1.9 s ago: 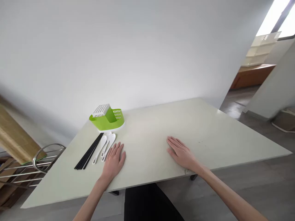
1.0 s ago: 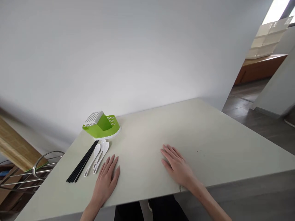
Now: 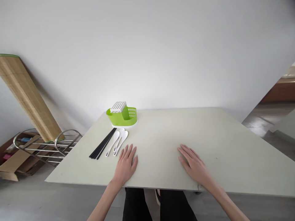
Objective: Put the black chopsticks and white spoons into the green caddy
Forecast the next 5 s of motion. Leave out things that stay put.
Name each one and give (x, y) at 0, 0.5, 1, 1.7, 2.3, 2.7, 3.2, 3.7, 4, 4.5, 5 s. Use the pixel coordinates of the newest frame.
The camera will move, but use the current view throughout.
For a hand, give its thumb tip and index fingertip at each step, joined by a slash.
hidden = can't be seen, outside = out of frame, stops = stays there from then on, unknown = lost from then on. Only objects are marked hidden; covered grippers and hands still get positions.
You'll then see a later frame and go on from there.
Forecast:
green utensil caddy: (122, 116) (122, 116) (122, 116) (121, 118) (144, 116) (162, 116) (166, 115) stops
white soup spoon: (113, 142) (113, 142) (113, 142) (113, 142) (113, 142) (113, 142) (115, 137) (119, 135) (131, 137) (169, 136) (183, 139)
white soup spoon: (122, 141) (122, 141) (122, 141) (122, 141) (122, 141) (122, 141) (123, 138) (126, 136) (138, 140) (178, 140) (191, 147)
white soup spoon: (119, 138) (119, 138) (119, 138) (119, 138) (119, 138) (119, 138) (120, 136) (124, 133) (136, 135) (174, 135) (187, 140)
left hand: (137, 158)/(137, 148) (136, 160)/(137, 150) (137, 159)/(137, 149) (137, 161)/(137, 151) (137, 159)/(138, 149) (131, 158)/(132, 148) (122, 148)/(119, 138) (124, 145)/(124, 137) (135, 149)/(136, 141) (174, 150)/(176, 141) (190, 152)/(186, 140)
right hand: (180, 159)/(177, 148) (179, 159)/(177, 149) (180, 157)/(177, 147) (132, 132)/(128, 121) (161, 132)/(154, 120) (178, 132)/(173, 119) (184, 135)/(181, 120) (203, 145)/(204, 134) (212, 148)/(214, 139) (213, 148)/(215, 142) (213, 147)/(215, 142)

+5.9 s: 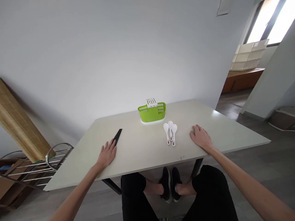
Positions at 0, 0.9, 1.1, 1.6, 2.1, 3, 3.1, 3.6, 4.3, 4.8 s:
pair of black chopsticks: (116, 139) (144, 138) (143, 138) (142, 137) (137, 134) (135, 124) (132, 117) (139, 94) (145, 102) (146, 105)
pair of black chopsticks: (117, 139) (144, 139) stops
pair of black chopsticks: (118, 139) (145, 140) stops
left hand: (116, 148)/(115, 141) (145, 146)/(143, 137) (140, 145)/(141, 138) (138, 144)/(138, 136) (133, 141)/(134, 139) (132, 128)/(131, 131) (131, 119)/(131, 121) (139, 96)/(137, 96) (144, 106)/(144, 106) (139, 110)/(140, 110)

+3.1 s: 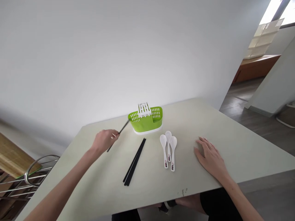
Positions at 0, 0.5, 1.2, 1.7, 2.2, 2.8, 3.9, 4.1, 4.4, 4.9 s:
pair of black chopsticks: (118, 135) (126, 103) (136, 110) (138, 114) stops
pair of black chopsticks: (134, 161) (134, 161) (134, 161) (134, 161) (134, 161) (132, 165) (108, 172) (101, 167) (89, 165) (99, 164)
left hand: (119, 135)/(119, 137) (128, 104)/(126, 104) (136, 114)/(137, 113) (130, 120)/(131, 118) unknown

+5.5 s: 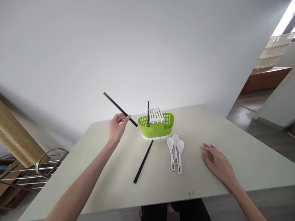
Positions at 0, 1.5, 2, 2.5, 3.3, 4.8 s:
pair of black chopsticks: (121, 110) (147, 114) stops
pair of black chopsticks: (144, 161) (144, 161) (144, 161) (141, 159) (139, 108) (144, 114)
left hand: (130, 116)/(126, 117) (141, 116)/(140, 115) (147, 157)/(145, 155) (134, 163)/(137, 166) (140, 108)/(138, 107) (146, 125)/(145, 126)

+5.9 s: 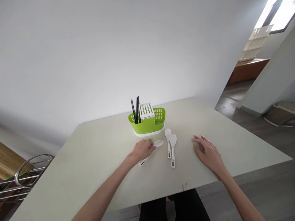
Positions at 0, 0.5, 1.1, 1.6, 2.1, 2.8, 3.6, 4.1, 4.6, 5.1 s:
white soup spoon: (152, 151) (117, 116) (128, 119) (130, 119) (132, 117) stops
white soup spoon: (173, 149) (173, 149) (173, 149) (173, 149) (173, 149) (173, 148) (165, 161) (115, 114) (126, 116) (130, 120)
left hand: (154, 146)/(152, 148) (120, 114)/(119, 118) (131, 122)/(131, 121) (131, 120)/(130, 117) (133, 111)/(132, 110) (174, 135)/(169, 131) (172, 147)/(171, 148) (103, 106)/(102, 108) (124, 113)/(121, 114) (131, 118)/(128, 118)

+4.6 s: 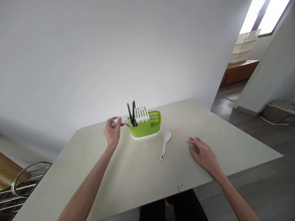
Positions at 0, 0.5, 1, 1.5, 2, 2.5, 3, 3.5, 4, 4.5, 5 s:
white soup spoon: (165, 144) (165, 144) (165, 144) (165, 145) (178, 155) (185, 155) (148, 141) (125, 121) (131, 126) stops
left hand: (121, 118)/(118, 119) (127, 122)/(125, 122) (141, 130)/(140, 128) (171, 139)/(165, 135) (166, 139)/(165, 141) (187, 147)/(180, 141) (146, 131)/(144, 135) (125, 121)/(122, 120) (133, 127)/(133, 124) (119, 141)/(120, 143) (119, 145)/(120, 152)
right hand: (191, 147)/(188, 144) (191, 147)/(188, 144) (191, 147)/(188, 144) (191, 147)/(188, 144) (191, 147)/(188, 144) (192, 147)/(189, 143) (191, 147)/(188, 144) (191, 147)/(188, 144) (191, 147)/(188, 144) (188, 147)/(185, 143) (157, 139)/(151, 126)

